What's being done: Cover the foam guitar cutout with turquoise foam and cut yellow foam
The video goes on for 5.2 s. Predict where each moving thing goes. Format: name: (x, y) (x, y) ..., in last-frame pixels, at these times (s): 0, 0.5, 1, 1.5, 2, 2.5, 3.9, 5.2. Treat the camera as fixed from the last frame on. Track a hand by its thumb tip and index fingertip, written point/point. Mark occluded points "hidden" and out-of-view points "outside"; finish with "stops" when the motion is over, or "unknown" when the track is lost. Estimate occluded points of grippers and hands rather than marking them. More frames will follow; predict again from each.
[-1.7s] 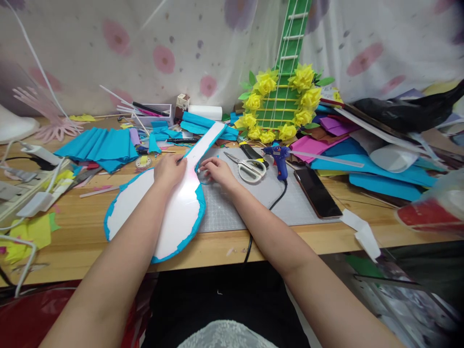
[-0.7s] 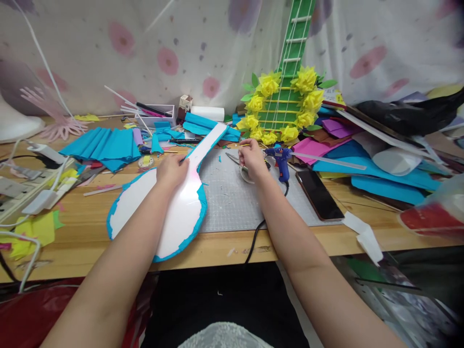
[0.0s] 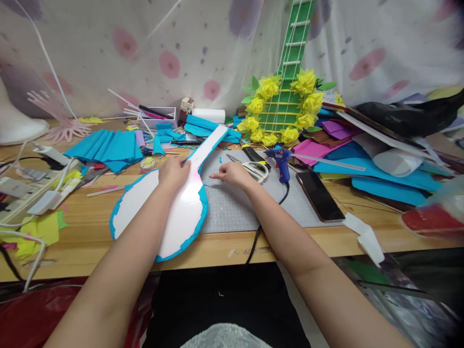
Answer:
left hand: (188, 161)/(187, 159) (188, 161)/(187, 158) (190, 161)/(188, 158) (190, 161)/(188, 158) (202, 164)/(194, 161) (198, 166)/(197, 171) stops
right hand: (210, 176)/(221, 180) (201, 172)/(201, 177) (200, 171)/(202, 174) (207, 174)/(203, 174) (215, 163)/(214, 161) (206, 185)/(200, 164) (202, 189)/(198, 170) (211, 165)/(207, 166)

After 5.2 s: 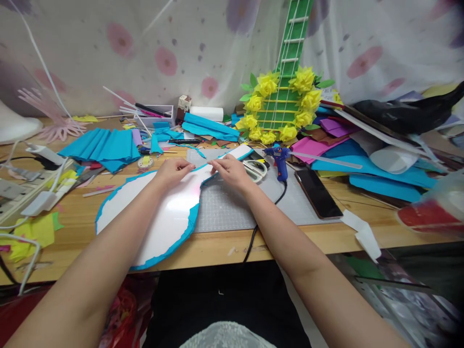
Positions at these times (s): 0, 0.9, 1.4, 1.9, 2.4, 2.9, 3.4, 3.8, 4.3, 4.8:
left hand: (195, 165)/(195, 169) (194, 165)/(192, 169) (192, 164)/(193, 169) (209, 174)/(199, 160) (206, 183)/(197, 168) (211, 176)/(200, 167) (216, 173)/(202, 165) (217, 173)/(202, 165) (216, 166)/(203, 165) (210, 177)/(202, 167)
right hand: (210, 164)/(206, 165) (203, 188)/(197, 171) (199, 157)/(196, 154) (221, 161)/(219, 171) (226, 159)/(230, 175) (216, 173)/(217, 173) (234, 155)/(232, 163) (236, 154)/(236, 165) (235, 156)/(235, 166) (233, 157)/(232, 166)

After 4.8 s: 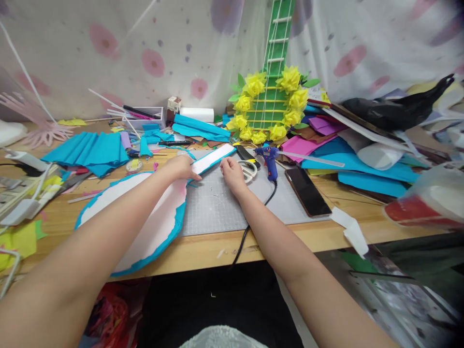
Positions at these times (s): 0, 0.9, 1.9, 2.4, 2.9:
foam guitar cutout with turquoise covering: (157, 207) (156, 206) (143, 192) (128, 119) (118, 131)
left hand: (200, 179)/(192, 169) (197, 175)/(186, 169) (183, 165)/(178, 160) (129, 76)/(120, 80) (60, 119)/(69, 114)
right hand: (222, 159)/(222, 167) (216, 163)/(218, 166) (220, 158)/(223, 170) (215, 162)/(218, 169) (211, 157)/(212, 166)

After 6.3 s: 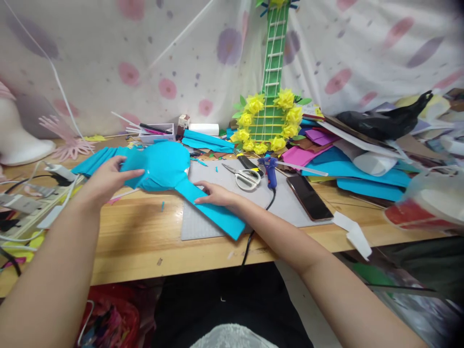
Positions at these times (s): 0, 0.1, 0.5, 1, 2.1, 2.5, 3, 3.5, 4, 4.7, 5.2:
turquoise foam strip: hidden hidden (194, 174) (194, 177) (196, 175) (199, 173) (207, 172) (207, 172) (207, 172) (207, 183) (203, 185)
right hand: (194, 202)/(191, 187) (194, 197)/(194, 188) (192, 178)/(194, 173) (209, 173)/(210, 166) (194, 189)/(191, 178) (202, 183)/(204, 176) (192, 193)/(188, 181) (192, 193)/(189, 184) (196, 188)/(199, 173) (190, 197)/(183, 191) (200, 187)/(192, 179)

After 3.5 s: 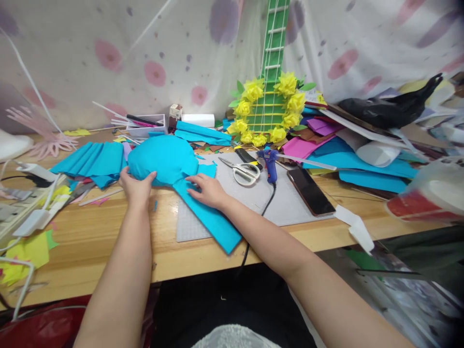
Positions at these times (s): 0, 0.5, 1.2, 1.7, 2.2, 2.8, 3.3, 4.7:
turquoise foam strip: (205, 171) (205, 171) (202, 182) (198, 183) (198, 183) (200, 183) (201, 184) (176, 170)
white-handled scissors: (242, 172) (242, 172) (242, 172) (242, 172) (242, 172) (242, 172) (242, 172) (225, 167)
left hand: (152, 171)/(126, 165) (160, 170)/(138, 163) (174, 172)/(171, 160) (182, 178)/(181, 164) (183, 178)/(178, 163) (181, 173)/(176, 166) (184, 177)/(178, 172) (176, 173)/(167, 154)
right hand: (187, 191)/(184, 181) (191, 186)/(194, 169) (185, 195)/(177, 189) (195, 184)/(187, 176) (194, 183)/(194, 170) (197, 179)/(196, 173) (220, 161)/(218, 161) (220, 174)/(223, 173)

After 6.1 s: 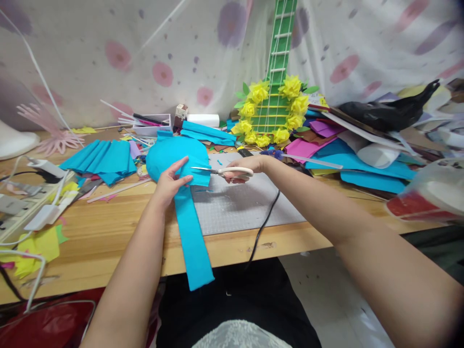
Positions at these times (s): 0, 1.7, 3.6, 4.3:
foam guitar cutout with turquoise covering: (179, 173) (179, 173) (166, 153) (172, 152)
turquoise foam strip: (195, 174) (208, 194) (209, 159) (183, 163)
white-handled scissors: (226, 172) (226, 165) (239, 165) (239, 165)
left hand: (194, 177)/(188, 157) (208, 192)/(205, 166) (177, 170)/(157, 152) (193, 169)/(171, 150)
right hand: (222, 178)/(229, 183) (221, 169)/(227, 166) (209, 157)/(217, 155) (183, 161)/(186, 149)

